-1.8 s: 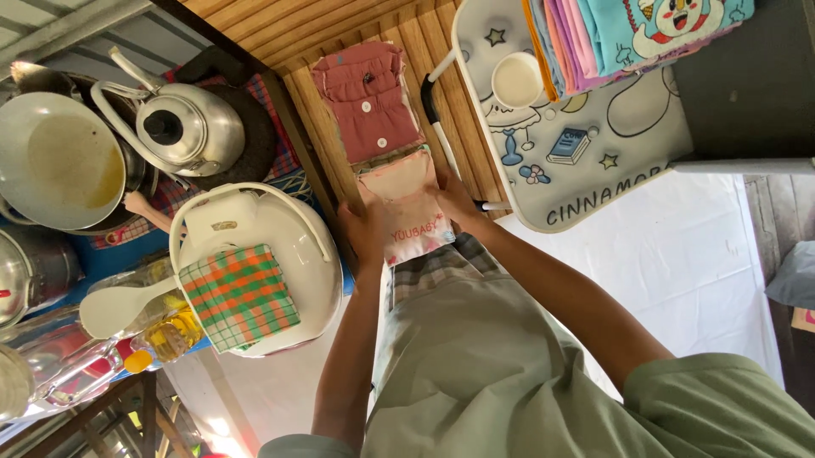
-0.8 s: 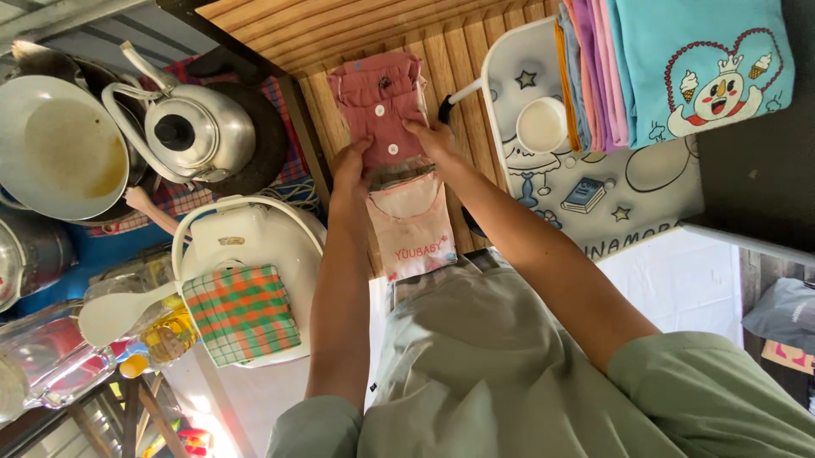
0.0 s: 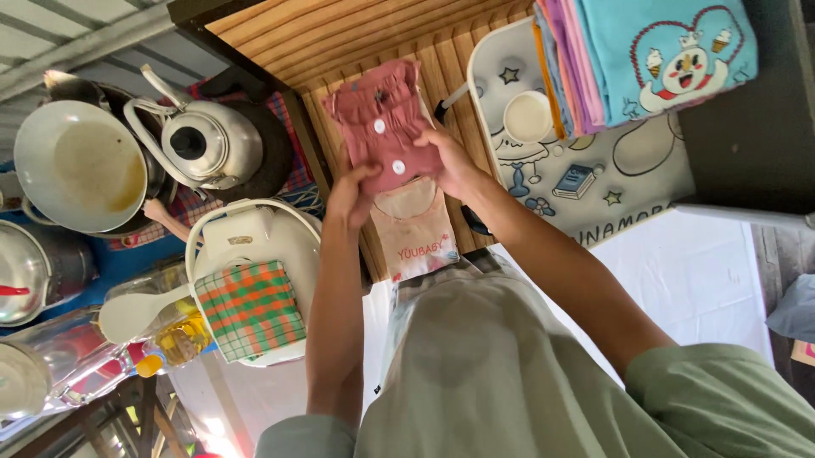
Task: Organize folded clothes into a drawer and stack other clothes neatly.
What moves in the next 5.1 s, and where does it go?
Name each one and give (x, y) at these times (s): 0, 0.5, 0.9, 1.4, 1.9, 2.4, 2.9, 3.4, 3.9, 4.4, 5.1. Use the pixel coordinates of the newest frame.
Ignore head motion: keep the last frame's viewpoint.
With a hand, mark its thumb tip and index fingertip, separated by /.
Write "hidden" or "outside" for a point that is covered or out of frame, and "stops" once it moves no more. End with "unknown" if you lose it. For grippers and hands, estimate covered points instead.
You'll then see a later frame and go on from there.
folded pink YOUBABY shirt stack: (414, 232) (414, 232) (414, 232) (414, 232) (419, 223) (415, 233) (417, 245) (424, 276) (564, 246) (570, 225) (529, 255)
folded maroon buttoned garment: (385, 129) (409, 219) (446, 233) (541, 201) (556, 194) (556, 194) (556, 194) (556, 194) hidden hidden hidden
left hand: (374, 171)/(355, 136) (383, 228)/(399, 212) (435, 248)/(438, 220) (524, 203)/(514, 183) (410, 240)/(384, 222) (408, 249)/(405, 246) (399, 251)/(405, 246) (399, 296)/(392, 256) (529, 264)/(516, 218) (539, 223)/(505, 199) (486, 236)/(501, 234)
right hand: (420, 139)/(409, 118) (452, 242)/(439, 207) (504, 278)/(494, 218) (582, 220)/(590, 175) (485, 271)/(474, 255) (441, 241)/(445, 235) (447, 243)/(440, 242) (482, 250)/(447, 253) (596, 263)/(581, 203) (596, 228)/(603, 179) (564, 261)/(560, 187)

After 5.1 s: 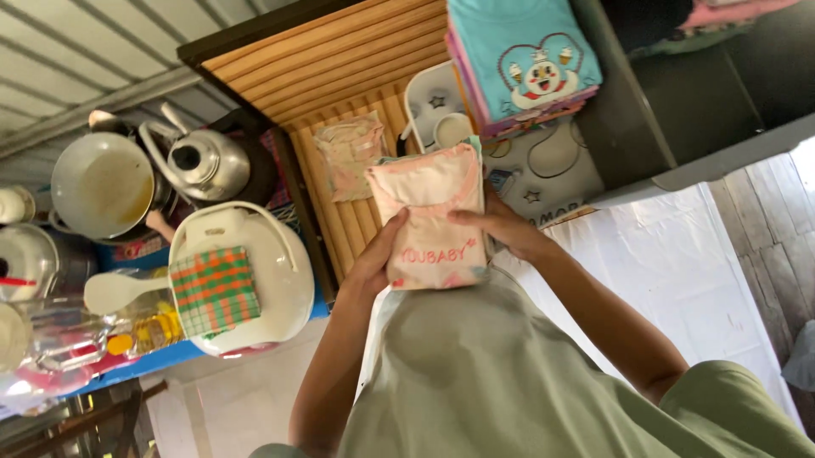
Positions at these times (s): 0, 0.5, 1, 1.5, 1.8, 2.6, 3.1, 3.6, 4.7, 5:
folded pink YOUBABY shirt stack: (432, 219) (383, 243) (386, 235) (382, 232) (385, 237) (400, 262) stops
folded cream patterned baby garment: (350, 156) (350, 156) (350, 156) (350, 156) (350, 156) (351, 152) (339, 139) (358, 227) (361, 236) (361, 227)
left hand: (405, 211)/(426, 218) (353, 238)/(363, 233) (361, 228)/(327, 221) (399, 222)/(385, 195) (399, 225)/(383, 194) (341, 169)/(327, 168) (321, 144)/(312, 138) (349, 249)/(326, 229) (316, 217)/(315, 218) (333, 221)/(328, 225)
right hand: (451, 216)/(458, 168) (398, 231)/(396, 237) (390, 213)/(393, 206) (398, 197)/(397, 206) (389, 174)/(389, 175) (363, 156)/(379, 147) (358, 139)/(360, 143) (382, 237)/(376, 213) (386, 197)/(383, 193) (382, 189)/(380, 186)

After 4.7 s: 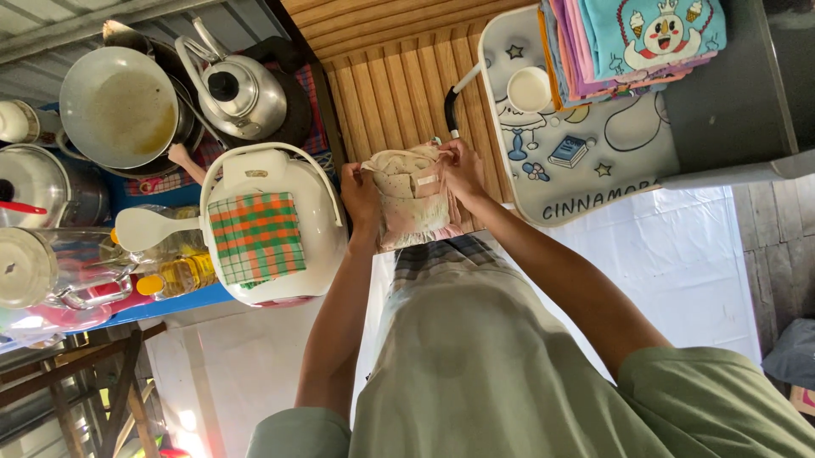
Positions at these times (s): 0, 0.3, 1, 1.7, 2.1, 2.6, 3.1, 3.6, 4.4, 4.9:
folded cream patterned baby garment: (410, 193) (413, 185) (411, 184) (436, 211) stops
left hand: (365, 167)/(363, 168) (388, 174)/(382, 178) (445, 196)/(435, 161) (479, 194)/(453, 160) (680, 176)/(660, 138) outside outside outside outside outside
right hand: (444, 153)/(441, 148) (438, 144)/(436, 141) (457, 158)/(450, 144) (572, 203)/(562, 194) (791, 222)/(782, 209) outside outside outside outside outside

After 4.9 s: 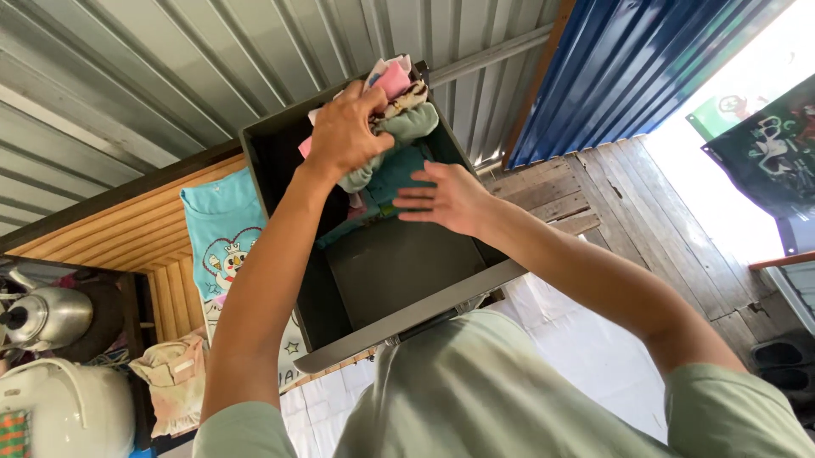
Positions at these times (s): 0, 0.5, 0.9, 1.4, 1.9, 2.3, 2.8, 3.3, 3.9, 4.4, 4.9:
clothes stack with pink floral top: (382, 117) (390, 106) (428, 121) (411, 186) (252, 299) (206, 394) (212, 367) (208, 357) (186, 367) (196, 366) (195, 368)
left hand: (386, 137)/(380, 110) (404, 144)/(395, 116) (482, 239)/(465, 156) (286, 251)/(348, 219) (148, 384)/(206, 338) (151, 425)/(190, 389) (198, 405)/(193, 367) (194, 394)/(167, 372) (205, 423)/(201, 426) (199, 426)/(191, 406) (202, 430)/(199, 412)
right hand: (428, 163)/(412, 175) (424, 109)/(382, 109) (457, 111)/(411, 110) (435, 170)/(399, 182) (297, 270)/(257, 291) (247, 343)/(214, 357) (223, 324)/(226, 333) (235, 347)/(248, 309) (233, 357)/(238, 332) (271, 367)/(275, 346) (246, 371)/(265, 330)

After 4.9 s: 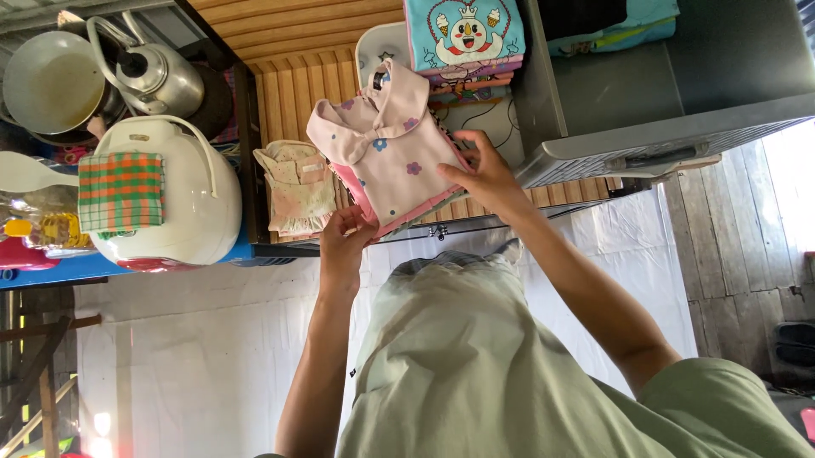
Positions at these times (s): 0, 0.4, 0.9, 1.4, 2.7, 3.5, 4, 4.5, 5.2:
clothes stack with turquoise spotted top: (649, 18) (649, 18) (649, 18) (649, 18) (649, 18) (649, 18) (649, 18) outside outside
left hand: (372, 223)/(364, 208) (362, 199)/(344, 181) (381, 200)/(325, 154) (389, 204)/(360, 179) (371, 159)/(347, 131) (561, 20)/outside (679, 35)/outside (642, 28)/outside (639, 20)/outside
right hand: (441, 167)/(457, 137) (422, 147)/(430, 110) (427, 157)/(432, 100) (433, 144)/(443, 124) (434, 113)/(434, 87) (742, 29)/(736, 19) outside outside outside

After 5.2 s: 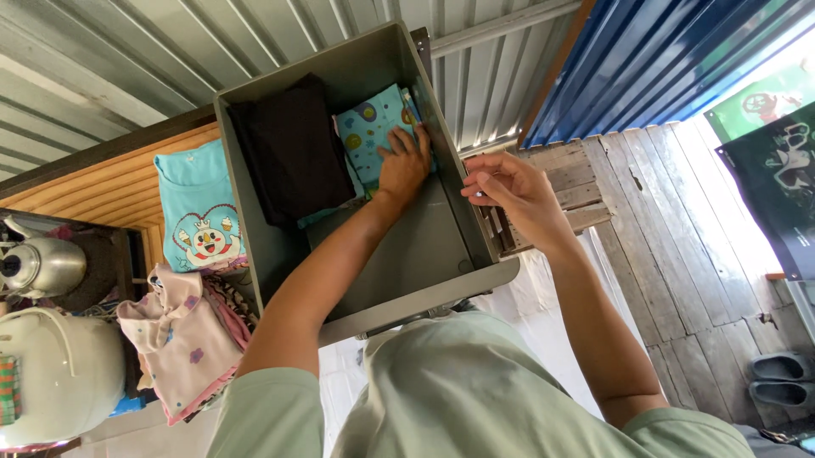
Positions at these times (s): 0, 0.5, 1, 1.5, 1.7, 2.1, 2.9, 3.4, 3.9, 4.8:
clothes stack with turquoise spotted top: (378, 134) (377, 130) (315, 152) (117, 283) (58, 332) outside (49, 389) (97, 395) (24, 442) (31, 372)
left hand: (415, 152)/(417, 123) (385, 118)/(362, 91) (274, 152)/(269, 132) (104, 331)/(89, 279) (32, 387)/(33, 331) outside outside (59, 457)/(92, 405) outside/(30, 427) (10, 390)/(16, 361)
right hand: (479, 175)/(467, 164) (470, 178)/(461, 167) (387, 233)/(391, 173) (144, 360)/(149, 249) (107, 382)/(122, 286) (31, 377)/(11, 338) (101, 326)/(19, 361) (160, 338)/(149, 350) outside/(39, 412) (56, 383)/(67, 352)

